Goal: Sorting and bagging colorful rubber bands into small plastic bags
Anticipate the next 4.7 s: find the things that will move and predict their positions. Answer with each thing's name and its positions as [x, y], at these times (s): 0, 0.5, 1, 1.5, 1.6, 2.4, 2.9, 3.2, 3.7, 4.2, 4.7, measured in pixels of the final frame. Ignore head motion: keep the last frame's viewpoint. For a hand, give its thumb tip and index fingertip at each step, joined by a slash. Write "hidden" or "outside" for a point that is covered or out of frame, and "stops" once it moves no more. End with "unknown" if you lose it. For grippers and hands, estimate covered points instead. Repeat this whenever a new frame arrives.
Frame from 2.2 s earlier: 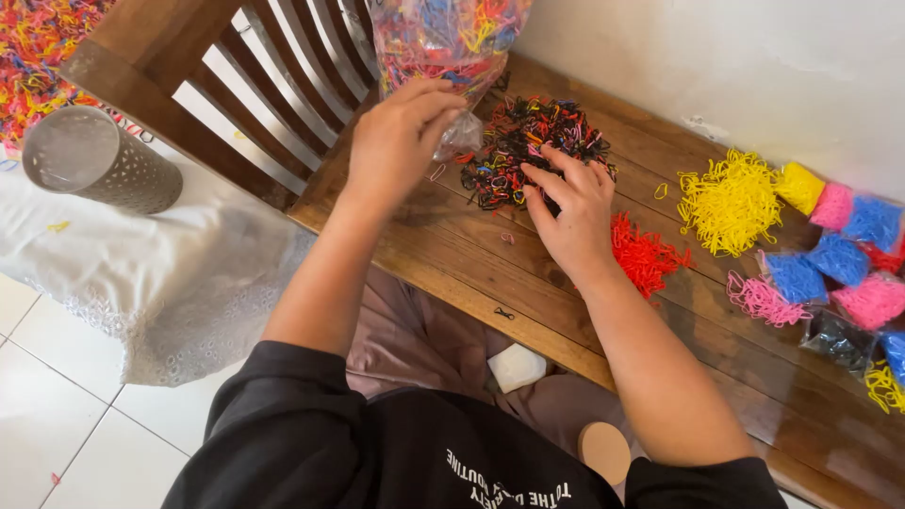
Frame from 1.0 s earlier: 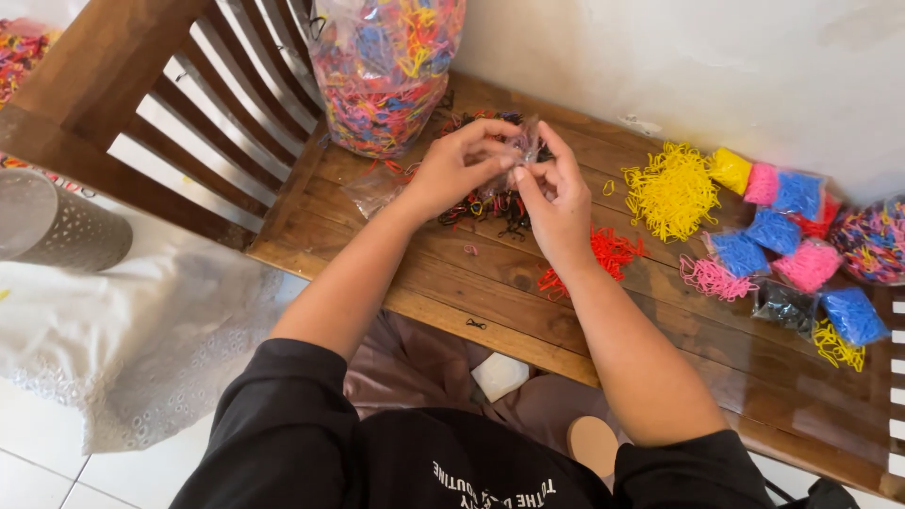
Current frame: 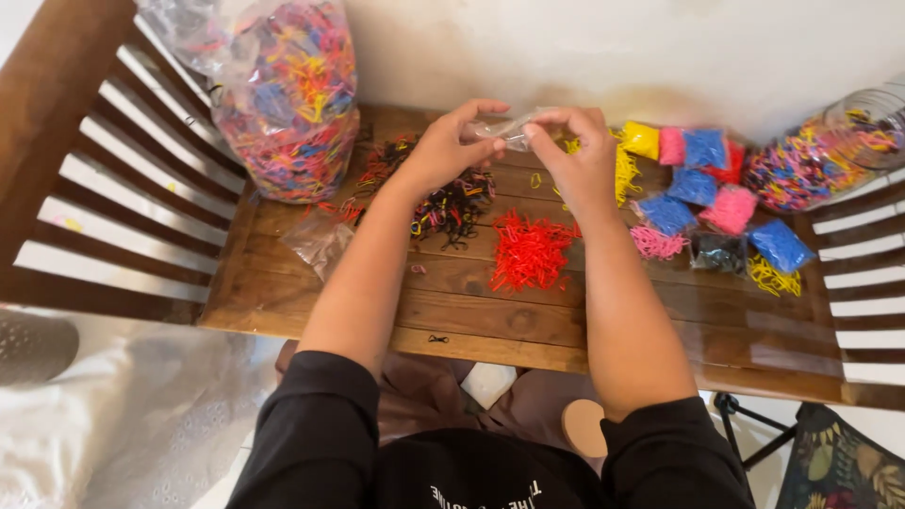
small clear plastic bag: [512, 131] [541, 143] [540, 154] [550, 147] [553, 145] [555, 149] [565, 146] [566, 152] stops
bunch of yellow rubber bands: hidden hidden hidden hidden hidden [599, 145] [602, 141] [595, 143] [588, 147] [575, 149] [572, 152]
left hand: [501, 147]/[506, 109] [537, 169]/[545, 115] [541, 175]/[548, 139] [539, 171]/[544, 132] [542, 173]/[545, 135] [535, 174]/[540, 139] [544, 170]/[547, 137] [550, 171]/[555, 139] [560, 176]/[566, 138] stops
right hand: [527, 131]/[536, 124] [546, 133]/[537, 136] [537, 146]/[529, 146] [560, 124]/[551, 126] [574, 117]/[565, 122] [603, 155]/[613, 142] [601, 143]/[611, 134] [592, 156]/[601, 141] [583, 158]/[591, 132] [585, 153]/[588, 125] [588, 149]/[586, 135]

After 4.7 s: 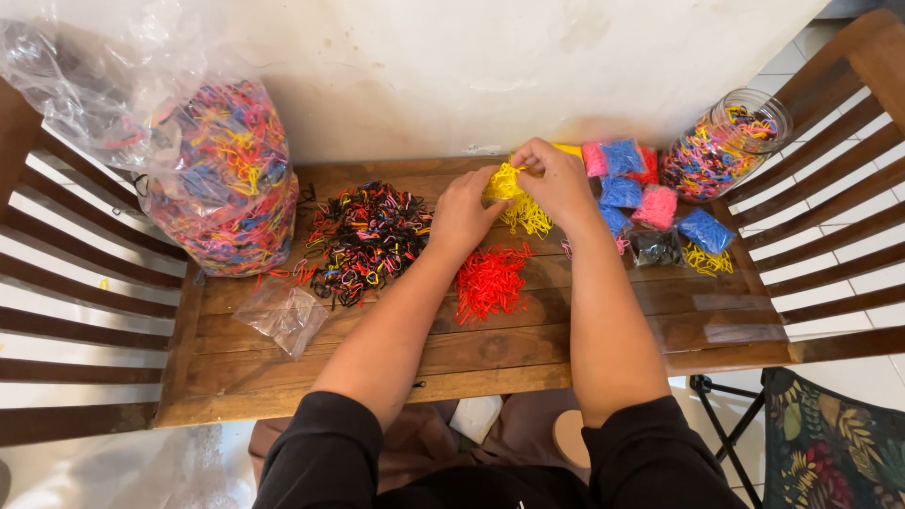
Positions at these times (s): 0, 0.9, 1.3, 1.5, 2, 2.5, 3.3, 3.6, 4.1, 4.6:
small clear plastic bag: [505, 182] [505, 173] [520, 150] [502, 176] [507, 178] [507, 183] [505, 178] [500, 178] [500, 182] [511, 175]
left hand: [507, 206]/[498, 170] [510, 197]/[495, 152] [511, 197]/[485, 138] [511, 202]/[495, 152] [496, 185]/[506, 164] [528, 216]/[508, 157] [509, 207]/[506, 172] [504, 205]/[503, 178] [497, 208]/[499, 185] [513, 209]/[488, 136]
right hand: [520, 178]/[515, 165] [540, 158]/[525, 152] [533, 159]/[525, 153] [517, 162]/[513, 159] [527, 167]/[521, 161] [518, 165]/[513, 163] [509, 184]/[503, 157] [507, 193]/[520, 175] [513, 191]/[515, 178] [524, 167]/[521, 170]

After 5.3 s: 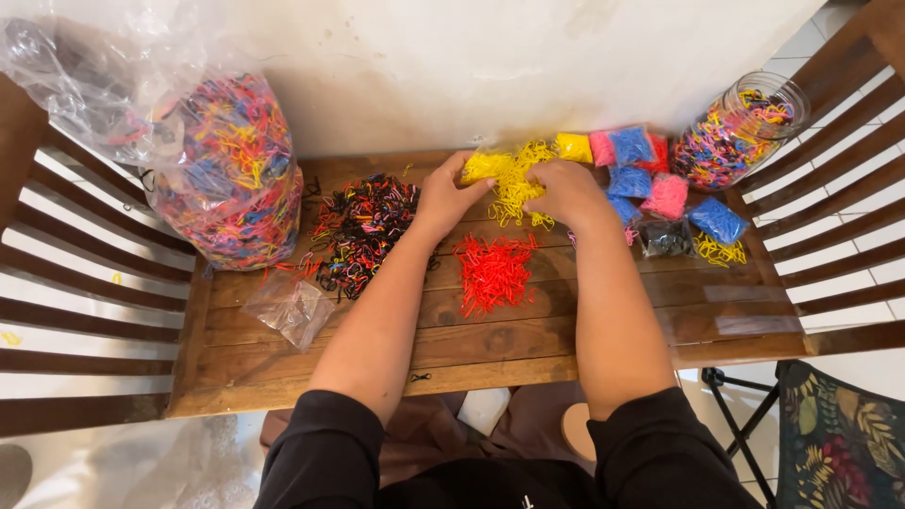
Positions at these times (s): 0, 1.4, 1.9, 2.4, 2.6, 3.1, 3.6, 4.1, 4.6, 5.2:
small clear plastic bag: [488, 167] [501, 166] [507, 163] [508, 166] [519, 152] [608, 144] [613, 157] [488, 160] [483, 174] [484, 173]
left hand: [499, 182]/[488, 158] [505, 193]/[498, 168] [509, 189]/[502, 164] [520, 192]/[515, 160] [509, 176]/[492, 134] [493, 172]/[492, 141] [499, 180]/[504, 151] [497, 174]/[502, 151] [486, 160]/[485, 155] [488, 161]/[480, 168]
right hand: [523, 205]/[527, 181] [544, 146]/[529, 138] [551, 148]/[529, 135] [523, 156]/[517, 153] [546, 134]/[536, 131] [646, 121]/[643, 92] [647, 129]/[645, 99] [488, 151]/[503, 112] [481, 153]/[488, 134] [492, 154]/[498, 134]

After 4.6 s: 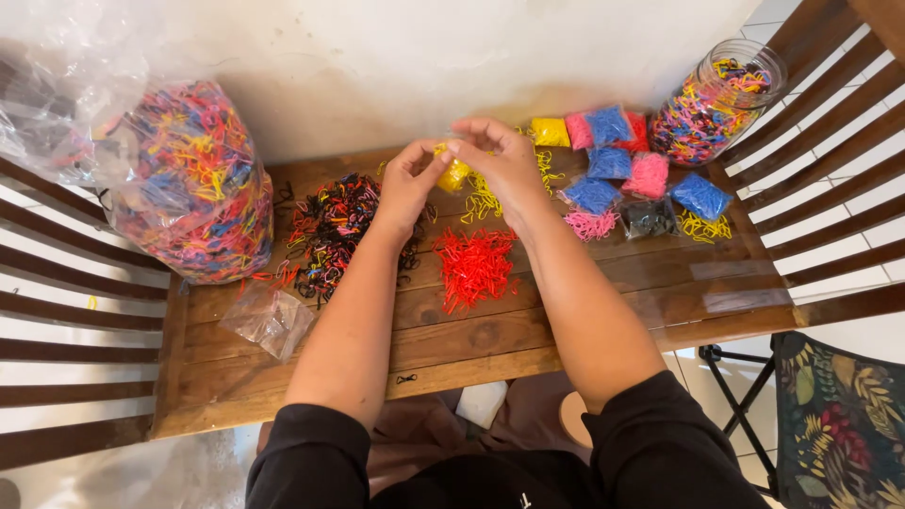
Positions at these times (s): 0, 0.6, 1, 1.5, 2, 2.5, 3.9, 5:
small clear plastic bag: [452, 168] [454, 167] [430, 157] [450, 145] [579, 135] [589, 154] [563, 179] [563, 179]
small clear plastic bag: [269, 320] [269, 320] [269, 320] [269, 320] [269, 320] [269, 320] [277, 321] [402, 202]
left hand: [455, 153]/[454, 148] [455, 155]/[448, 162] [421, 133]/[425, 142] [427, 142]/[412, 123] [434, 148]/[413, 117] [452, 165]/[450, 136] [298, 327]/[248, 306] [388, 193]/[398, 193]
right hand: [447, 146]/[453, 126] [460, 146]/[465, 126] [445, 137]/[442, 125] [460, 147]/[468, 114] [594, 131]/[594, 110] [610, 139]/[609, 130] [487, 155]/[497, 152] [477, 168]/[485, 168]

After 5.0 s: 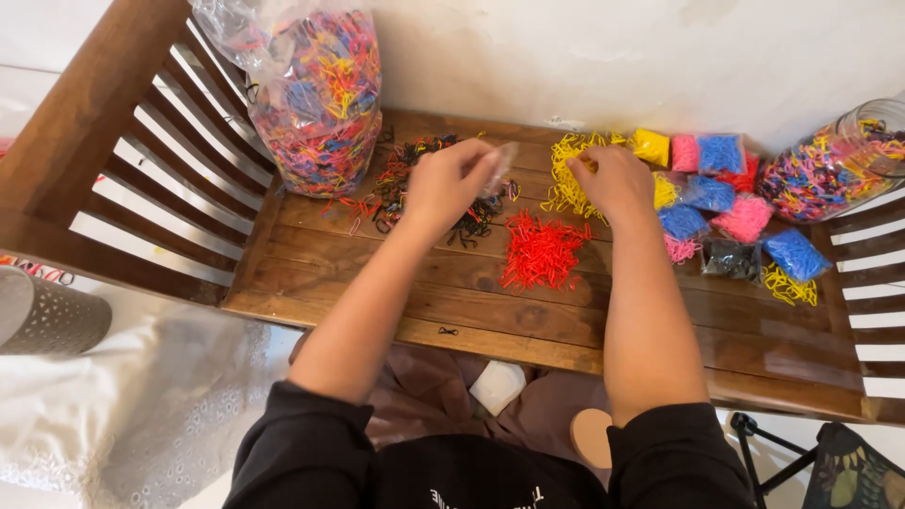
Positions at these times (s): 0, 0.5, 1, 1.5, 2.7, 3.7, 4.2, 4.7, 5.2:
small clear plastic bag: [496, 168] [539, 142] [531, 139] [522, 152] [550, 134] [553, 147] [565, 150] [567, 152] [556, 154]
bunch of yellow rubber bands: hidden hidden hidden hidden hidden hidden [612, 132] [588, 146] [567, 141]
left hand: [491, 154]/[498, 157] [510, 128]/[520, 136] [522, 145]/[509, 113] [545, 154]/[531, 121] [542, 166]/[542, 111] [548, 174]/[541, 123] [550, 174]/[542, 126] [553, 180]/[550, 128] [553, 176]/[553, 132]
right hand: [573, 159]/[579, 163] [551, 150]/[558, 122] [550, 149]/[554, 125] [532, 149]/[532, 141] [543, 144]/[543, 143] [565, 199]/[571, 162] [611, 137]/[616, 119] [584, 155]/[581, 135] [573, 150]/[571, 135]

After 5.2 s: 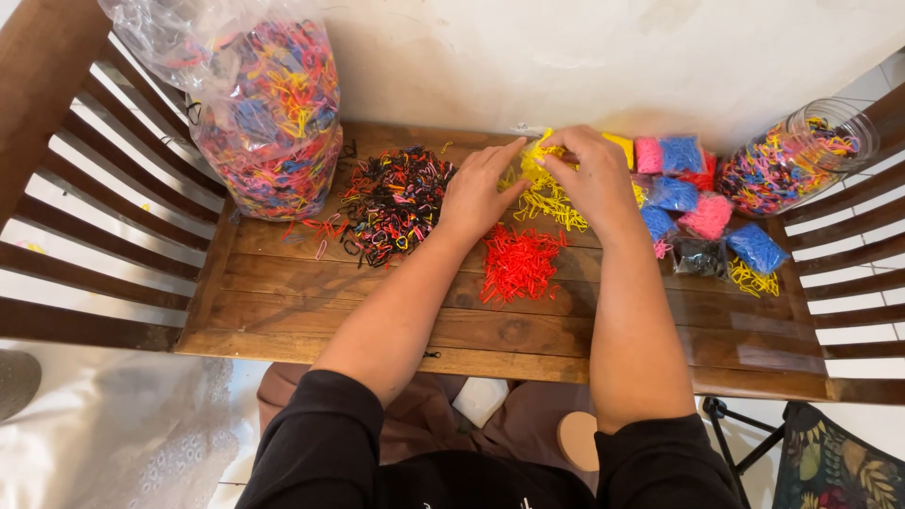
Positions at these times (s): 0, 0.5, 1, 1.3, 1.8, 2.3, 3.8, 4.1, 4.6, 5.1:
left hand: [526, 185]/[524, 141] [528, 184]/[523, 139] [528, 183]/[521, 139] [523, 175]/[513, 132] [516, 174]/[506, 130] [519, 183]/[512, 136] stops
right hand: [546, 160]/[544, 145] [558, 141]/[543, 140] [557, 149]/[535, 140] [552, 159]/[555, 147] [536, 188]/[535, 183] [572, 146]/[572, 133] [546, 148]/[533, 113] [558, 165]/[530, 112] [570, 152]/[537, 160] [551, 156]/[544, 147]

